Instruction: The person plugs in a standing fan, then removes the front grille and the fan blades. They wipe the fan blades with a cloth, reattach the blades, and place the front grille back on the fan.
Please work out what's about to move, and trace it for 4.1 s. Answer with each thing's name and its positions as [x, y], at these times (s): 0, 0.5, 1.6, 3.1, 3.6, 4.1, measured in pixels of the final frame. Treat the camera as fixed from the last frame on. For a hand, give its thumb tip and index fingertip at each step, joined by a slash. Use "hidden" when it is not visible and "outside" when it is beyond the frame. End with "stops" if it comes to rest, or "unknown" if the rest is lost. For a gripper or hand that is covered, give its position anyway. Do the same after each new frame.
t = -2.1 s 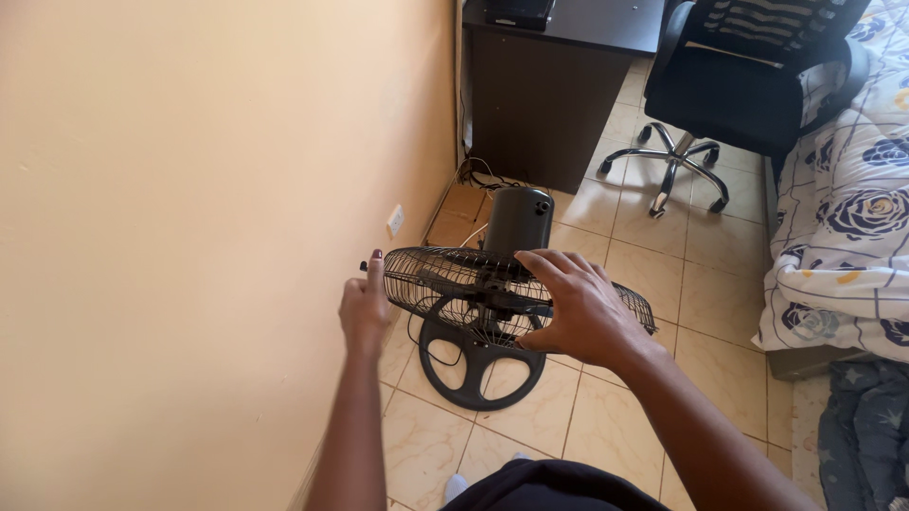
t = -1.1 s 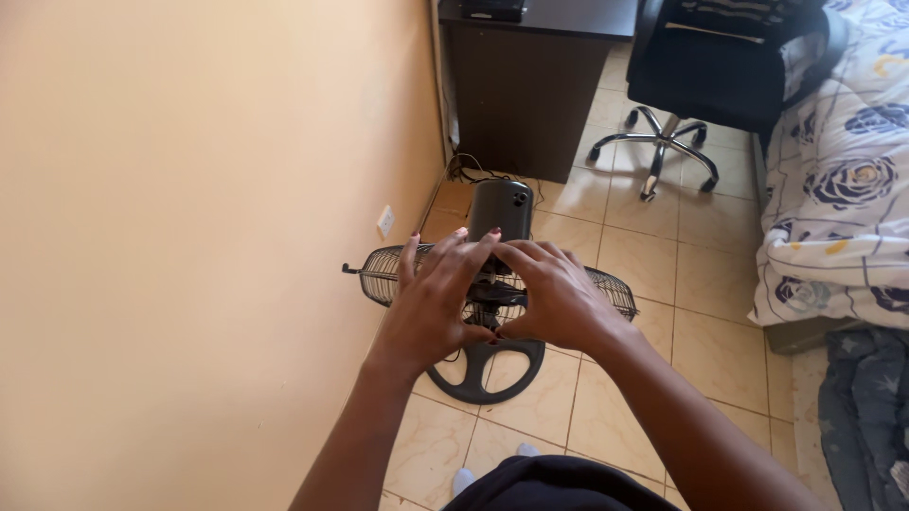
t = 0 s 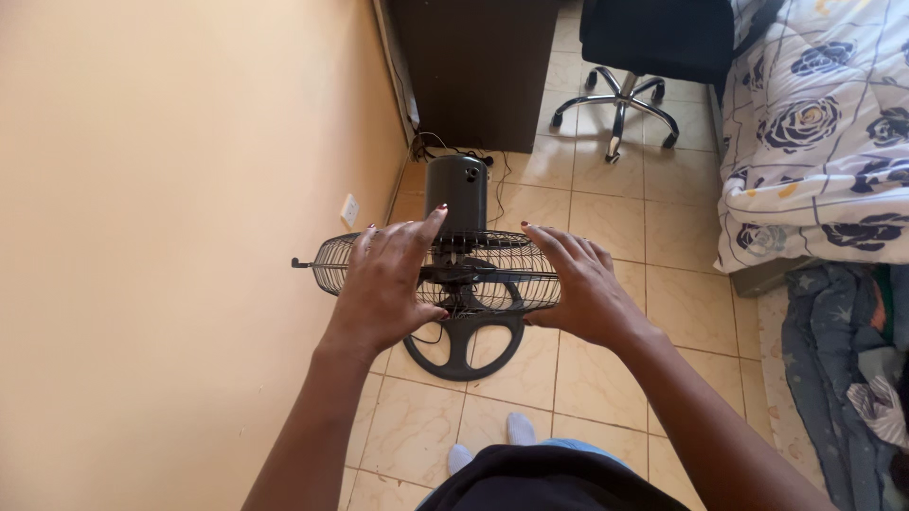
left hand: [448, 318]/[441, 208] [486, 326]/[497, 225] [490, 314]/[515, 229] [490, 315]/[516, 231] stops
right hand: [524, 327]/[523, 221] [525, 319]/[526, 229] [602, 266]/[599, 267] [585, 269]/[579, 279] [588, 271]/[581, 277] [598, 280]/[565, 293]

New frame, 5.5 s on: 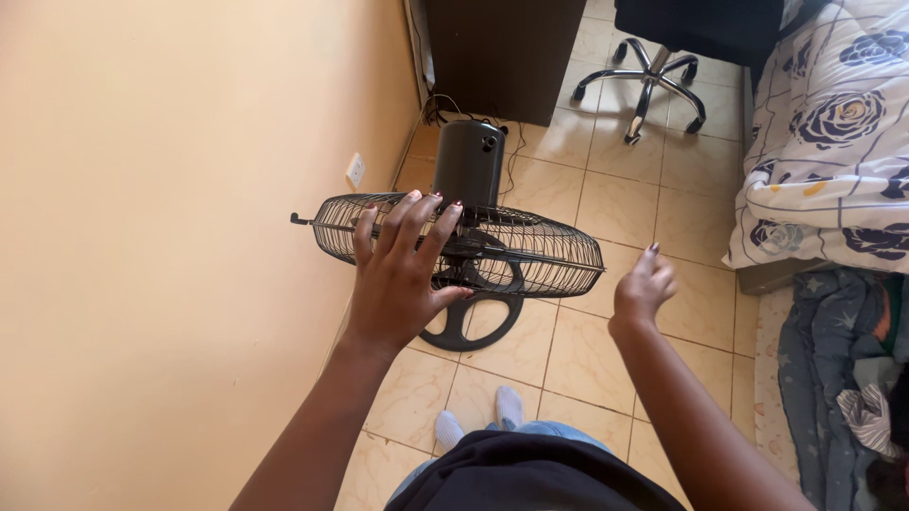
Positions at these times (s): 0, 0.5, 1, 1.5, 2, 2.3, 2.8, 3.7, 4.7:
black standing fan: [462, 244] [454, 245] [439, 242] [423, 248] [415, 245] [413, 238] [384, 213] [406, 207] [416, 194]
round wire front fan grille: [453, 265] [447, 262] [437, 263] [432, 270] [430, 272] [434, 270] [500, 267] [494, 291] [487, 284]
left hand: [471, 299]/[455, 206] [469, 295]/[440, 198] [461, 268]/[396, 198] [448, 298]/[353, 226] [364, 280]/[334, 256] [364, 272]/[370, 262] [379, 243]/[384, 237] [380, 244]/[389, 240] [364, 237]/[383, 232]
right hand: [653, 245]/[647, 257] [478, 262]/[487, 224] [443, 250]/[431, 222] [433, 249]/[420, 223] [410, 258]/[393, 233] [380, 277]/[360, 261] [370, 276]/[351, 233] [394, 278]/[363, 231] [393, 258]/[362, 223]

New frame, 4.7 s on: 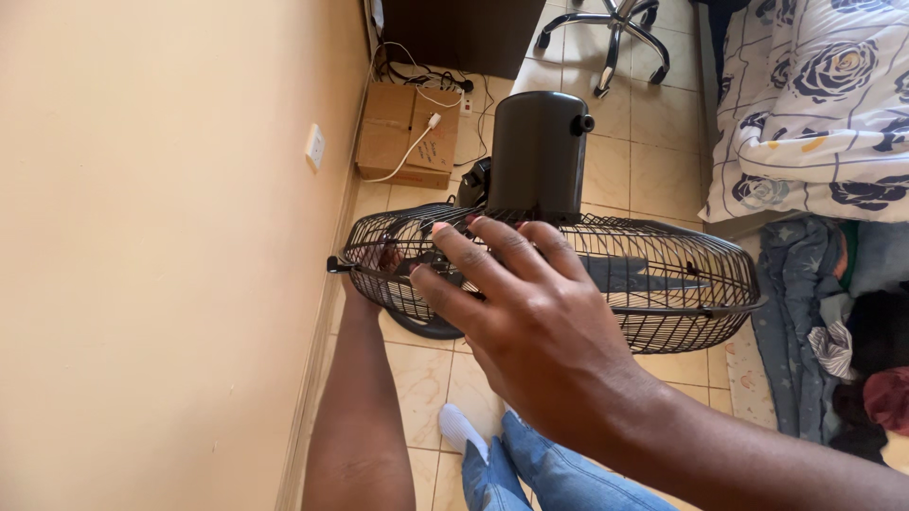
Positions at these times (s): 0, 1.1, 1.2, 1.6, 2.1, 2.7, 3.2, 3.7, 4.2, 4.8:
black standing fan: [523, 234] [520, 262] [523, 265] [512, 275] [501, 263] [525, 276] [535, 287] [540, 269] stops
round wire front fan grille: [544, 305] [545, 339] [549, 348] [539, 353] [522, 364] [573, 411] [595, 426] [609, 400] [609, 400] [632, 413]
left hand: [355, 243]/[377, 235] [410, 338]/[460, 291] [407, 339]/[457, 287] [387, 337]/[449, 297] [377, 333]/[435, 298] [400, 368]/[386, 328] [602, 418]/[442, 364] [641, 385]/[509, 361] [644, 370]/[541, 358] [594, 392]/[636, 338]
right hand: [471, 320]/[423, 275] [430, 333]/[396, 282] [424, 329]/[392, 279] [448, 368]/[417, 276] [584, 378]/[685, 295] [595, 357]/[692, 271] [603, 365]/[714, 270] [647, 368]/[728, 272] [678, 295]/[661, 269] [569, 291]/[553, 297]

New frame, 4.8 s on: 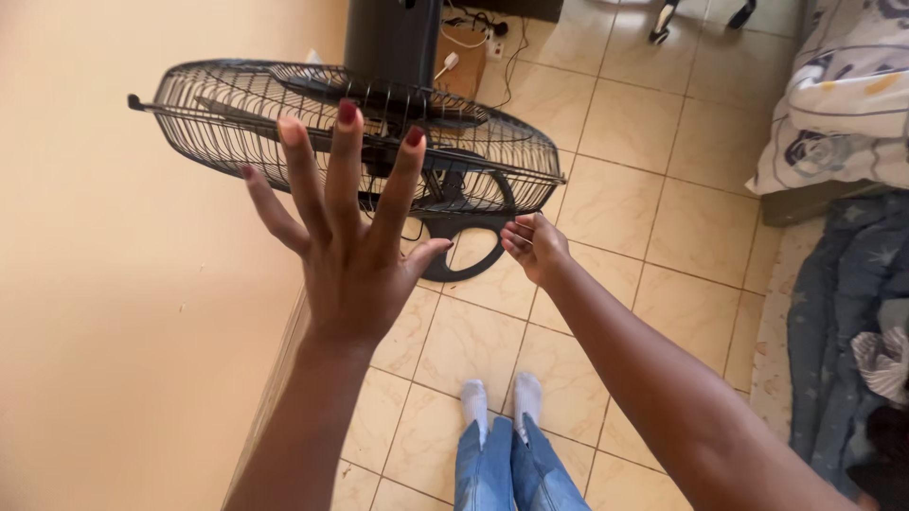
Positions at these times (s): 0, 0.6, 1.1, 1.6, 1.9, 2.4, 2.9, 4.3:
black standing fan: [392, 121] [397, 130] [398, 129] [402, 134] [404, 133] [404, 136] [410, 137] [396, 108]
round wire front fan grille: [352, 166] [364, 178] [376, 180] [384, 184] [386, 185] [386, 187] [392, 188] [380, 198]
left hand: [453, 243]/[411, 149] [445, 234]/[437, 133] [451, 232]/[440, 132] [454, 233]/[434, 158] [454, 228]/[434, 158] [457, 231]/[435, 161] [456, 229]/[439, 163] [426, 246]/[390, 147]
right hand: [533, 216]/[519, 222] [497, 183]/[481, 186] [505, 186]/[480, 179] [503, 185]/[480, 181] [488, 180]/[471, 185] [491, 182]/[473, 185] [496, 180]/[474, 186] [508, 179]/[469, 181]

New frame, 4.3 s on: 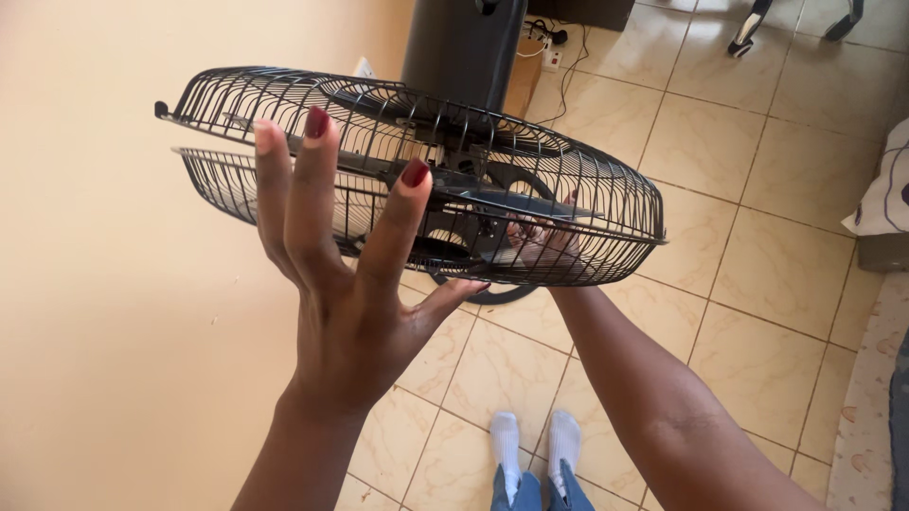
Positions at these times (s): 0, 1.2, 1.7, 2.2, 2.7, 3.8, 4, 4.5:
round wire front fan grille: [419, 224] [406, 251] [359, 208] [499, 33] hidden outside outside outside
left hand: [467, 295]/[425, 182] [447, 303]/[327, 177] [437, 199]/outside unknown
right hand: [573, 197]/[527, 197] [578, 221]/[533, 242] [603, 203]/[579, 241] outside/[811, 241] outside outside outside outside

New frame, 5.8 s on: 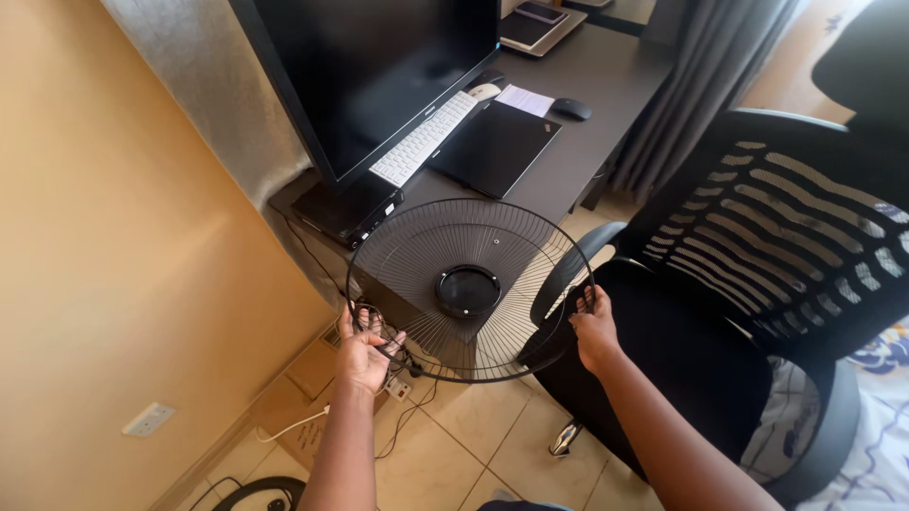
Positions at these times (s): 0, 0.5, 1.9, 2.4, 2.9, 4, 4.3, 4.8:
round wire front fan grille: [469, 290] [462, 271] [472, 250] [474, 242] stops
left hand: [380, 341]/[350, 302] [386, 323]/[349, 301] [393, 321]/[350, 303] [325, 374]/[302, 341] outside/[166, 471] outside outside outside
right hand: [572, 317]/[589, 285] [549, 295]/[584, 264] [531, 318]/[562, 294] [436, 375]/[444, 353] [306, 510]/[309, 488] outside outside outside

